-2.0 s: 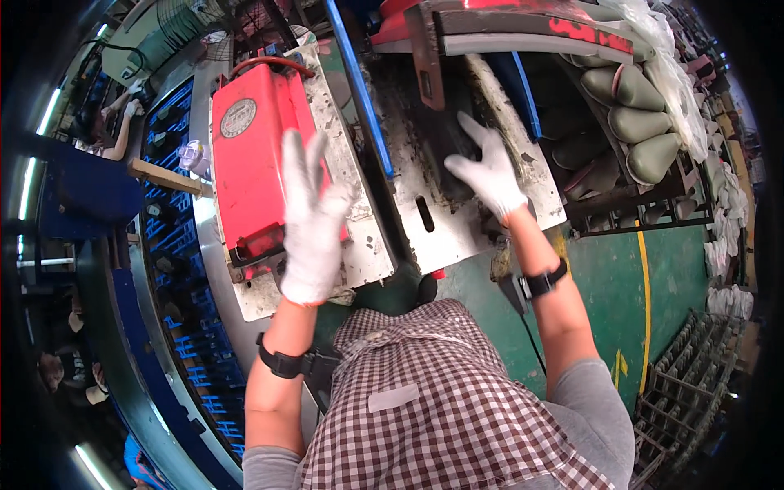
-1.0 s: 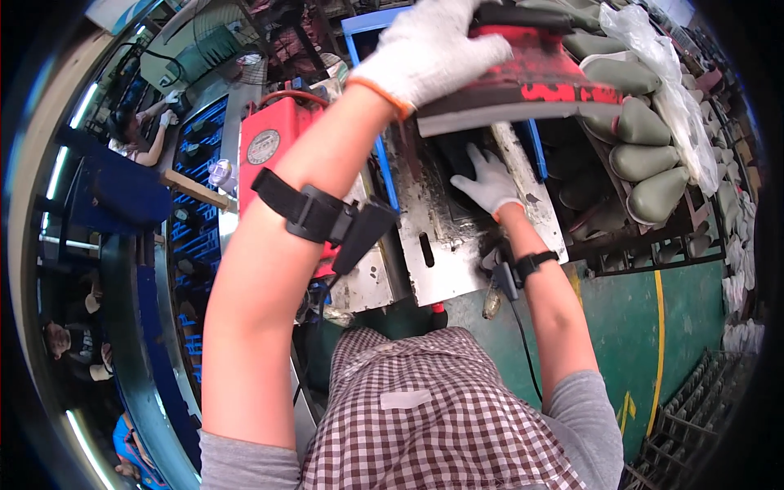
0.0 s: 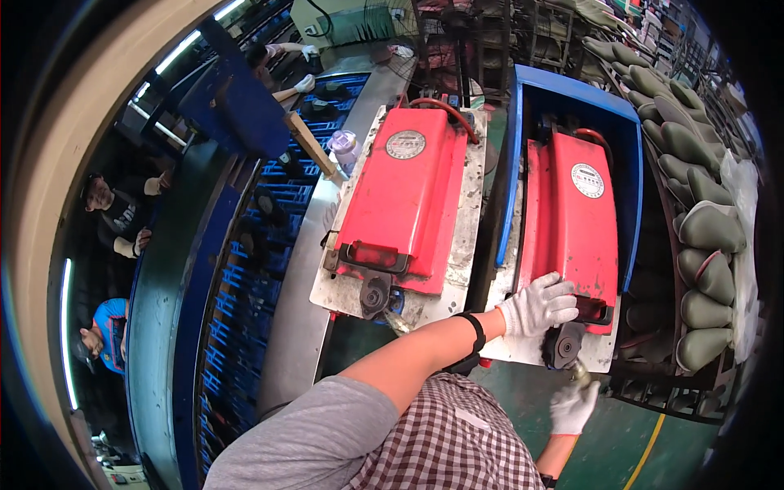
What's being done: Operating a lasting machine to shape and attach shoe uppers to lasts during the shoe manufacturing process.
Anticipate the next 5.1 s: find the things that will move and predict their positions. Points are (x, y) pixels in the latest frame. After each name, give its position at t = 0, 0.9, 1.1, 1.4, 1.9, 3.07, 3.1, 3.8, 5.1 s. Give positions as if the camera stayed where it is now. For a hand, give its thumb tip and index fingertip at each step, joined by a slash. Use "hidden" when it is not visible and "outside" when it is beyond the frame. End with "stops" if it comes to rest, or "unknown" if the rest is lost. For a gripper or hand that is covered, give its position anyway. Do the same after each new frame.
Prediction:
left hand: (554, 319)/(570, 311) (399, 279)/(391, 269) (403, 279)/(395, 270) stops
right hand: (598, 382)/(580, 377) (398, 324)/(407, 311) (383, 321)/(403, 314) stops

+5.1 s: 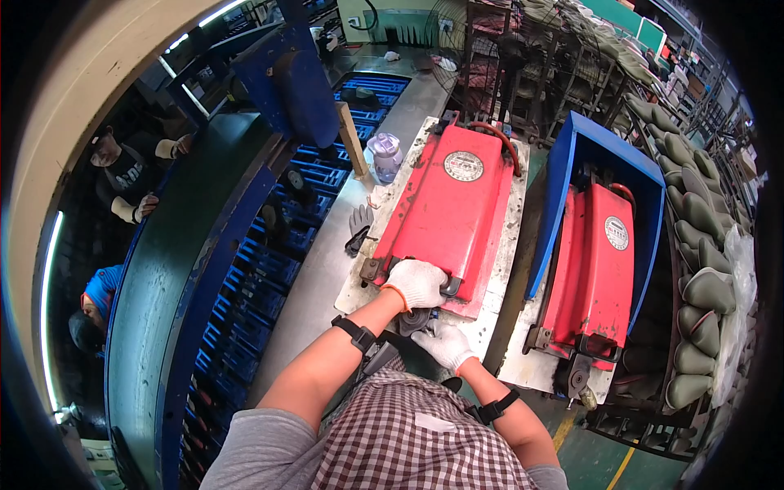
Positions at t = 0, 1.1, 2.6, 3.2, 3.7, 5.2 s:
red press lid: (450, 216) (450, 216) (449, 197) (480, 173) stops
black shoe on last: hidden hidden hidden (420, 228) (308, 273) (267, 245)
left hand: (441, 300)/(434, 289) (441, 300)/(434, 289) (458, 255)/(459, 235) (354, 257)/(356, 232) (300, 270)/(304, 268) (258, 327)/(278, 306)
right hand: (414, 335)/(424, 330) (413, 335)/(424, 329) (422, 303)/(422, 302) (447, 248)/(456, 234) (407, 307)/(420, 284) (402, 312)/(403, 294)

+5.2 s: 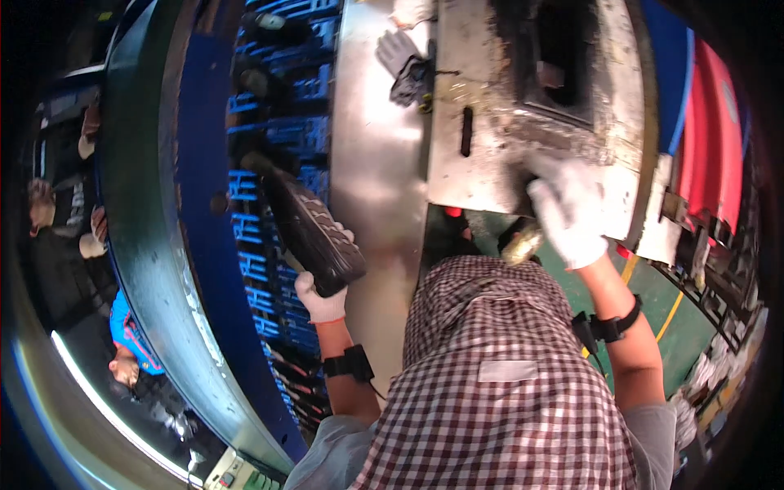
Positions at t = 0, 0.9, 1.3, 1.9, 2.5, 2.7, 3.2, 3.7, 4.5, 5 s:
red press lid: (710, 141) (710, 141) (710, 141) (710, 141) (710, 141) (710, 141) (699, 118) (718, 102) hidden hidden
metal latch with brass handle: (537, 220) (537, 220) (537, 220) (560, 200) (563, 194) stops
black shoe on last: hidden hidden hidden hidden hidden hidden hidden hidden (634, 177) (421, 210)
black shoe on last: (312, 230) (652, 67) (706, 131) hidden hidden hidden hidden hidden hidden hidden
right hand: (531, 191)/(528, 162) (521, 52)/(560, 22) (601, 172)/(599, 163) (512, 231)/(478, 217) (664, 236)/(658, 224) (704, 253)/(704, 248) (660, 279)/(674, 266) (683, 160)/(701, 149) (656, 245)/(623, 185) (538, 242)/(521, 203)

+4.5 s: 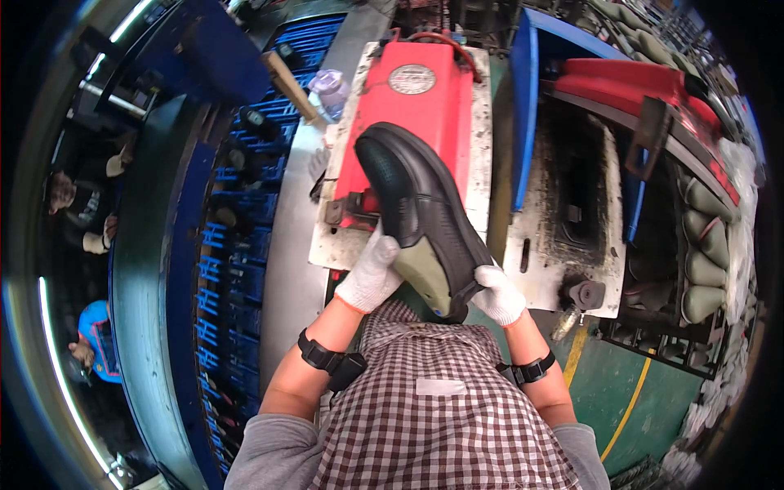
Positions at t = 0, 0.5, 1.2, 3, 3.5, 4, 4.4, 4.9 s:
black shoe on last: (419, 220) (252, 254) (228, 249) (222, 240) stops
left hand: (395, 244)/(418, 199) (273, 264)/(291, 244) (227, 249)/(220, 253) (297, 282)/(267, 277) stops
right hand: (474, 272)/(451, 238) (359, 273)/(356, 254) (423, 269)/(411, 256) (425, 253)/(423, 241) stops

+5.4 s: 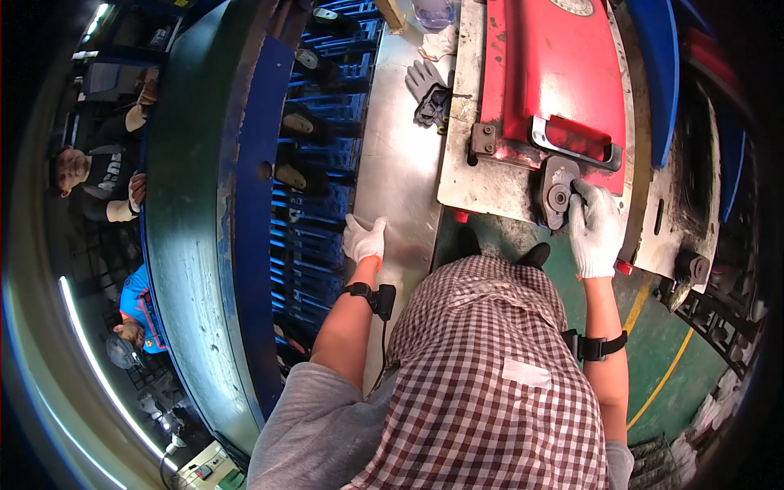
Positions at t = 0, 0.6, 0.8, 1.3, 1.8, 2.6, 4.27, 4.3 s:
black shoe on last: hidden hidden hidden hidden (295, 250) (353, 255) (704, 157) (701, 152)
left hand: (384, 219)/(345, 216) (389, 218)/(352, 214) (390, 218)/(353, 215) (331, 228)/(314, 236) (267, 249)/(283, 248) (340, 283)/(345, 258) unknown
right hand: (578, 196)/(579, 183) (584, 200)/(586, 185) (584, 200)/(586, 186) (583, 201)/(584, 185) (597, 213)/(597, 194) (579, 208)/(580, 185) (687, 175)/(700, 154) (687, 176)/(699, 156)

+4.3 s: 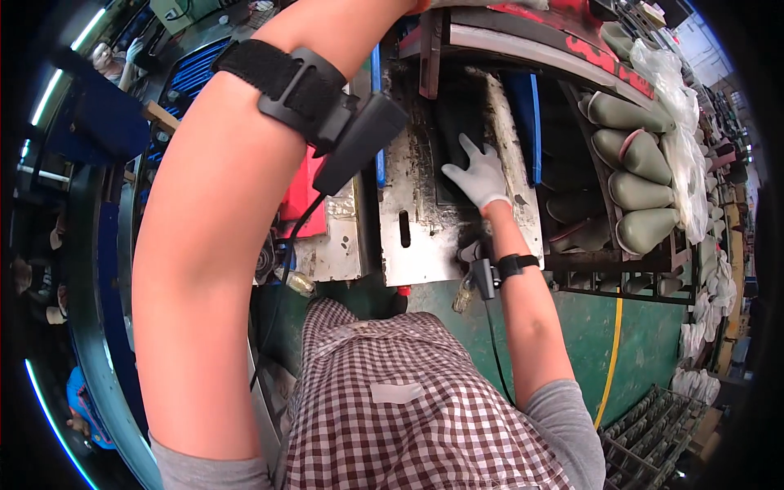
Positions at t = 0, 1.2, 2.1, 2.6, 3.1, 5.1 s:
red press lid: (304, 190) (304, 190) (213, 158) stops
red press lid: (533, 31) (450, 125) (433, 128) stops
metal latch with brass handle: (472, 255) (487, 249) (469, 258) stops
left hand: (547, 1)/outside (460, 223)/(472, 205) (287, 231)/(281, 222) stops
right hand: (449, 167)/(465, 137) (546, 274)/(534, 282) (296, 277)/(308, 259) stops

